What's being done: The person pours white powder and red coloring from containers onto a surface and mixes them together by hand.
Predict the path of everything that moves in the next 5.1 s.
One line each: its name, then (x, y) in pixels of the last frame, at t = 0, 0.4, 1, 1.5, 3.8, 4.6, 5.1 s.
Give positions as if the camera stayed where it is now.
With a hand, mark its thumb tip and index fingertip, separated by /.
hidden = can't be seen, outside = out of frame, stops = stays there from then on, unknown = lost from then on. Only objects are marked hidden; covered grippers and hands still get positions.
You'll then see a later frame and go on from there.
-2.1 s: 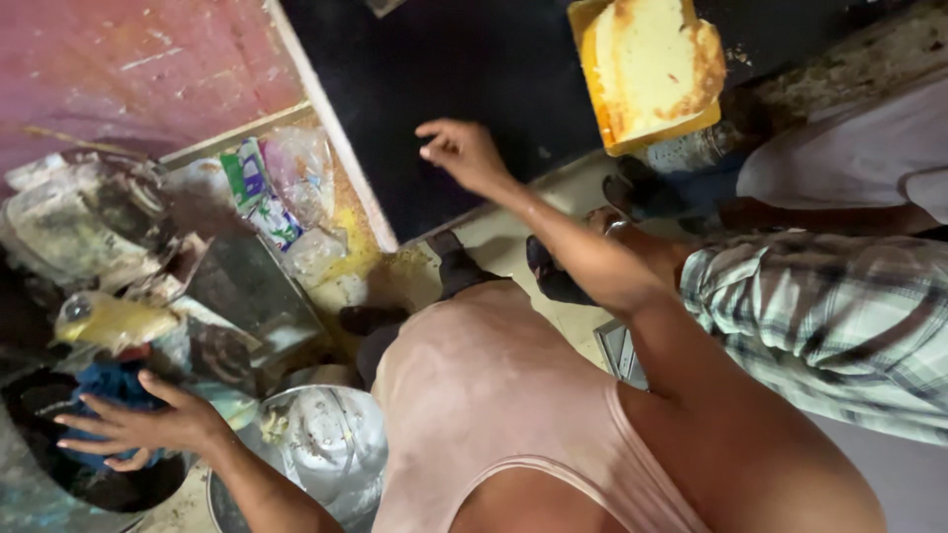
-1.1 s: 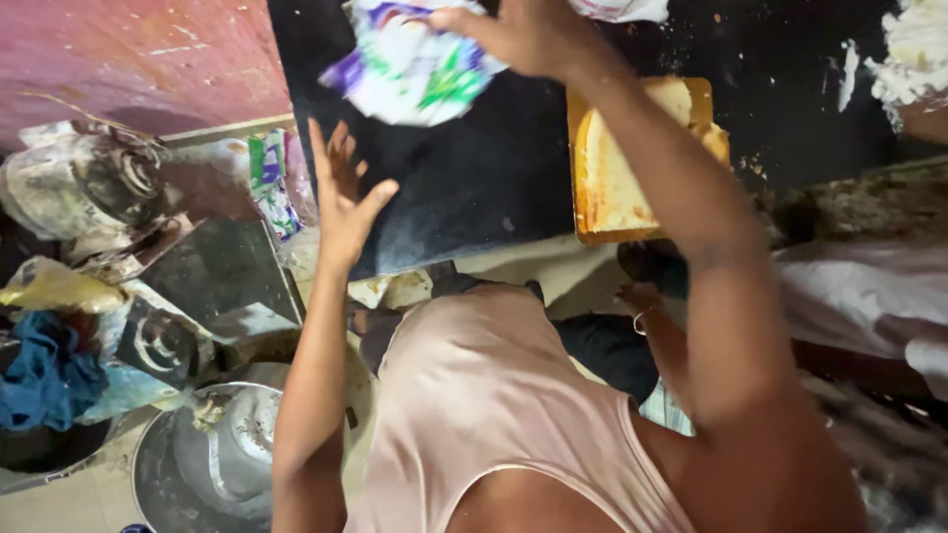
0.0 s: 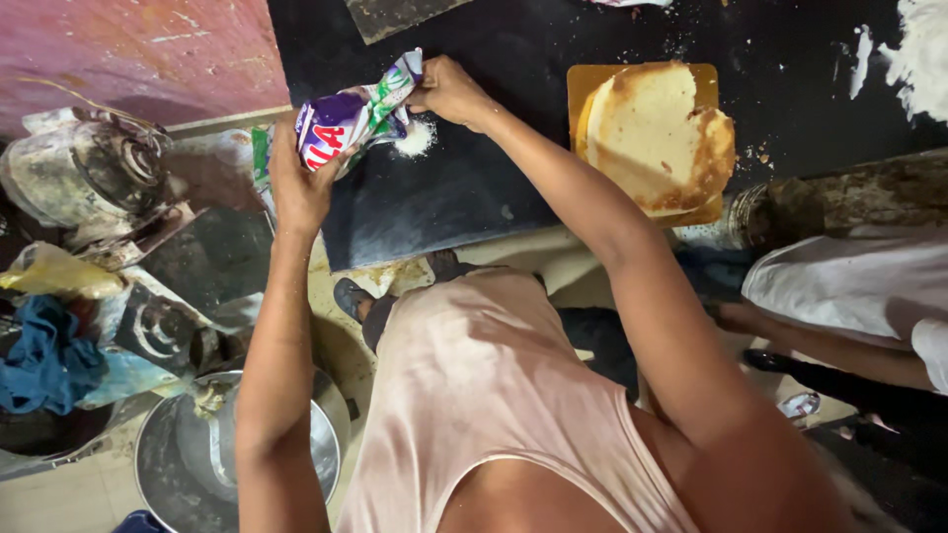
purple and white coconut powder bag: (354, 117) (380, 108) (417, 88) (411, 74) outside outside outside
left hand: (347, 152)/(310, 114) (362, 139)/(313, 102) (358, 87)/(321, 76) (348, 63)/(326, 62) (276, 141)/(266, 128) outside outside
right hand: (400, 97)/(391, 90) (406, 85)/(398, 80) (417, 78)/(405, 72) (430, 59)/(419, 49) outside (404, 60)/(409, 65) (475, 130)/(474, 122)

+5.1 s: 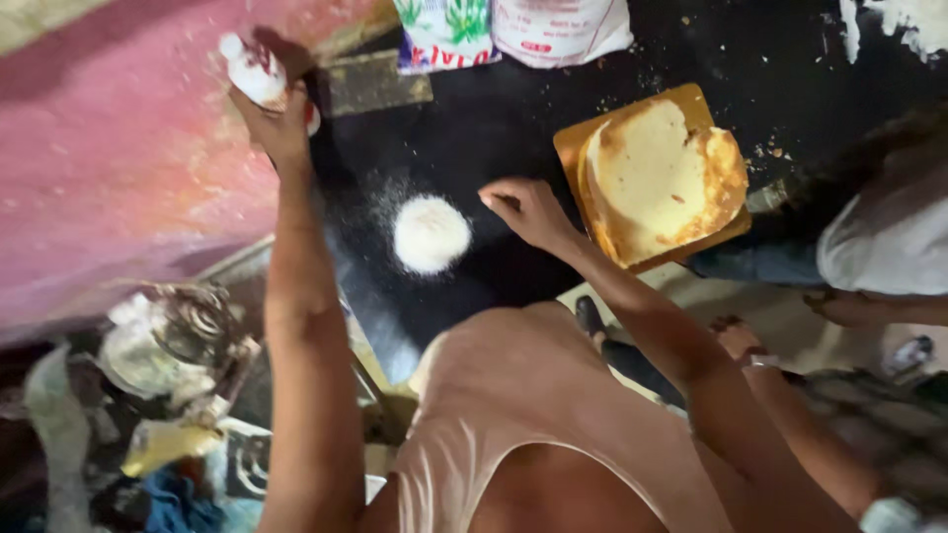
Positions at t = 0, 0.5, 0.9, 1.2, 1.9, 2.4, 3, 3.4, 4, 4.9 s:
white bottle of red food coloring: (267, 81) (345, 229) (369, 229) (345, 213) (372, 196) (367, 186) (362, 195) (356, 208) (354, 200) (354, 191)
left hand: (303, 85)/(251, 65) (373, 260)/(356, 213) (371, 260)/(371, 216) (345, 217)/(346, 196) (377, 198)/(373, 191) (370, 186)/(367, 181) (371, 190)/(369, 187) (360, 205)/(358, 202) (360, 192)/(361, 186) (360, 225)/(342, 174)
right hand: (484, 199)/(482, 192) (379, 207)/(358, 179) (390, 190)/(389, 192) (452, 158)/(448, 146) (479, 191)/(477, 181) (477, 192)/(477, 183) (477, 191)/(477, 182) (478, 192)/(476, 183) (478, 193)/(478, 184) (482, 203)/(481, 192)

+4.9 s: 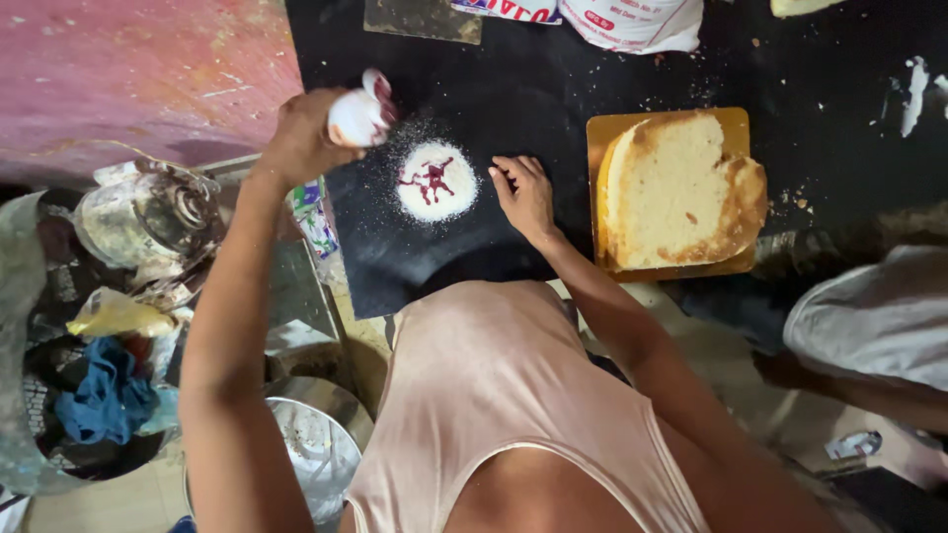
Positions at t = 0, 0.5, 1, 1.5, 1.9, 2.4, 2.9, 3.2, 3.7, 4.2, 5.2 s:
white bottle of red food coloring: (357, 118) (275, 55) (283, 73) stops
pile of coconut powder: (436, 182) (418, 183) (422, 174) (424, 159) (430, 164) (422, 162) (422, 174) (414, 161) (422, 176) (422, 172) (414, 163)
left hand: (360, 155)/(355, 96) (324, 69)/(259, 40) (333, 167)/(275, 148) (364, 208)/(328, 181) (369, 212)/(346, 187) (372, 211)/(350, 186) (371, 215)/(354, 192) (384, 131)/(391, 119) (351, 147)/(420, 140) (354, 149)/(413, 144) (383, 155)/(414, 135)
right hand: (491, 168)/(494, 157) (437, 207)/(441, 164) (430, 188)/(416, 171) (418, 174)/(404, 158) (404, 171)/(393, 153) (442, 165)/(430, 150) (441, 164)/(426, 151) (431, 173)/(441, 130) (407, 171)/(405, 135) (401, 188)/(397, 138) (424, 175)/(432, 138)

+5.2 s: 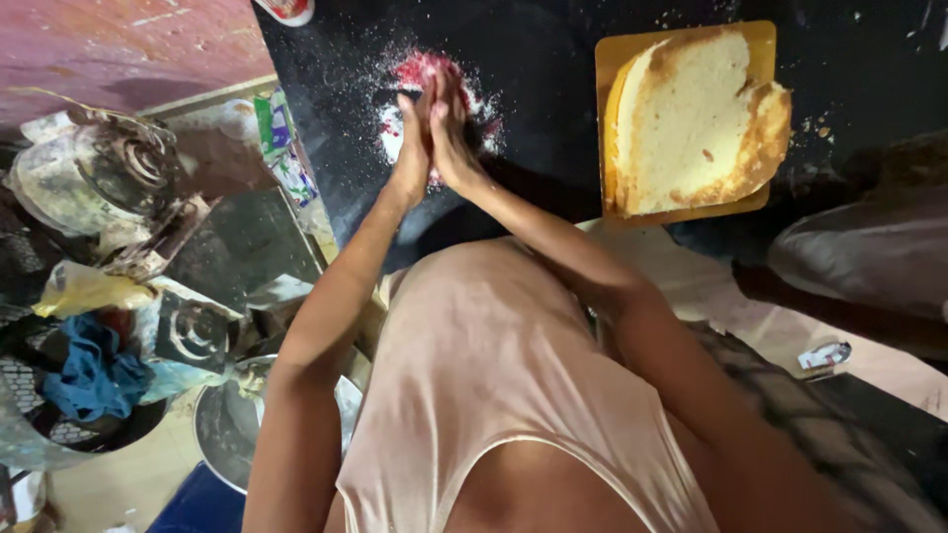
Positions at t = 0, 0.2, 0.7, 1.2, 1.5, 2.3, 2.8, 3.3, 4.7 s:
pile of coconut powder: (432, 111) (436, 117) (442, 120) (427, 125) (433, 132) (449, 109) (442, 111) (452, 108) (437, 132)
left hand: (403, 104)/(430, 78) (384, 94)/(427, 79) (368, 84)/(436, 96) (372, 83)/(444, 77) (421, 74)/(428, 52) (374, 78)/(432, 84) (420, 120)/(427, 87) (376, 89)/(439, 89) (425, 98)/(439, 66)
right hand: (445, 124)/(448, 80) (429, 132)/(432, 77) (423, 144)/(422, 76) (439, 134)/(427, 74) (449, 104)/(456, 61) (425, 153)/(426, 77) (446, 149)/(459, 102) (419, 156)/(426, 84) (467, 122)/(462, 76)

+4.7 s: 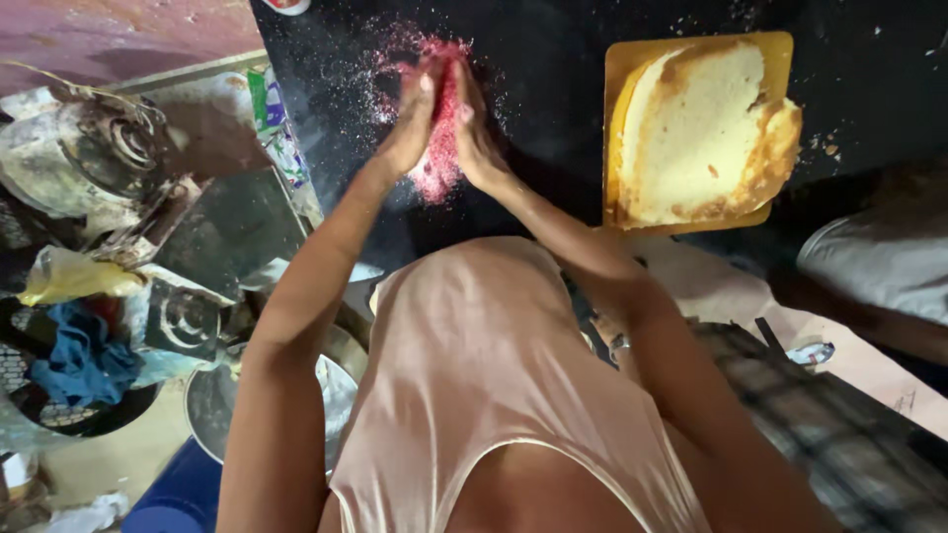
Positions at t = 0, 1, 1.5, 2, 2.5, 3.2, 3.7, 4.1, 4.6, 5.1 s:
pile of coconut powder: (440, 118) (439, 97) (429, 98) (450, 101) (442, 99) (439, 102) (430, 102) (449, 86) (439, 95) (437, 85)
left hand: (430, 83)/(444, 47) (368, 69)/(429, 70) (382, 84)/(400, 58) (363, 68)/(426, 68) (361, 62)/(420, 74) (369, 56)/(437, 63) (389, 59)/(431, 44) (367, 49)/(450, 55) (368, 54)/(428, 61) (388, 102)/(430, 72)
right hand: (472, 110)/(467, 59) (425, 145)/(419, 68) (442, 139)/(447, 66) (428, 131)/(427, 73) (424, 149)/(424, 65) (443, 130)/(437, 49) (442, 111)/(442, 56) (427, 145)/(428, 63) (422, 119)/(422, 46) (437, 126)/(449, 79)

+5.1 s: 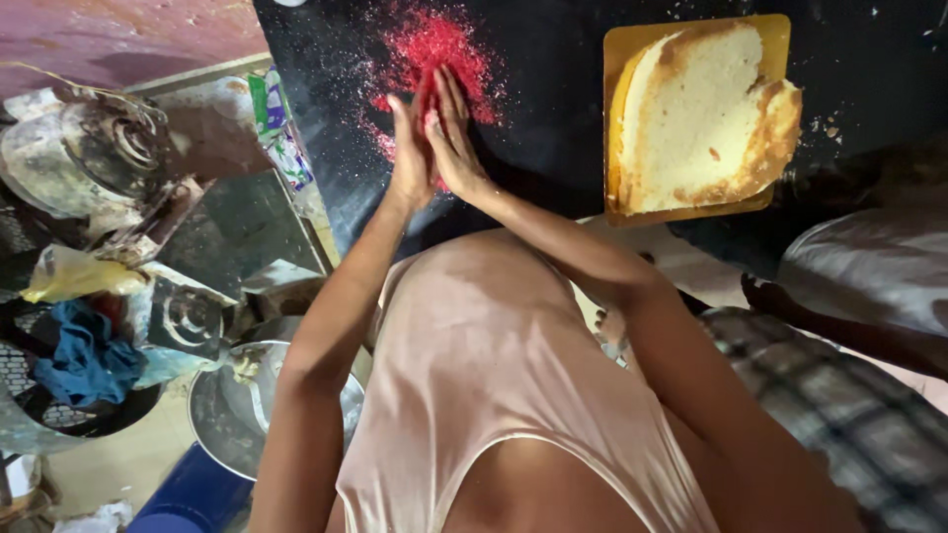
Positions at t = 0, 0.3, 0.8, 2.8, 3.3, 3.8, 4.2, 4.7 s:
purple and white coconut powder bag: hidden hidden hidden hidden outside (359, 0) (412, 11) (445, 25)
left hand: (386, 104)/(427, 73) (360, 72)/(430, 64) (364, 58)/(425, 65) (439, 164)/(406, 112) (424, 138)/(422, 132) (377, 81)/(363, 42) (391, 75)/(369, 47) (430, 68)/(406, 53)
right hand: (435, 126)/(446, 80) (420, 143)/(418, 77) (431, 138)/(418, 58) outside unknown

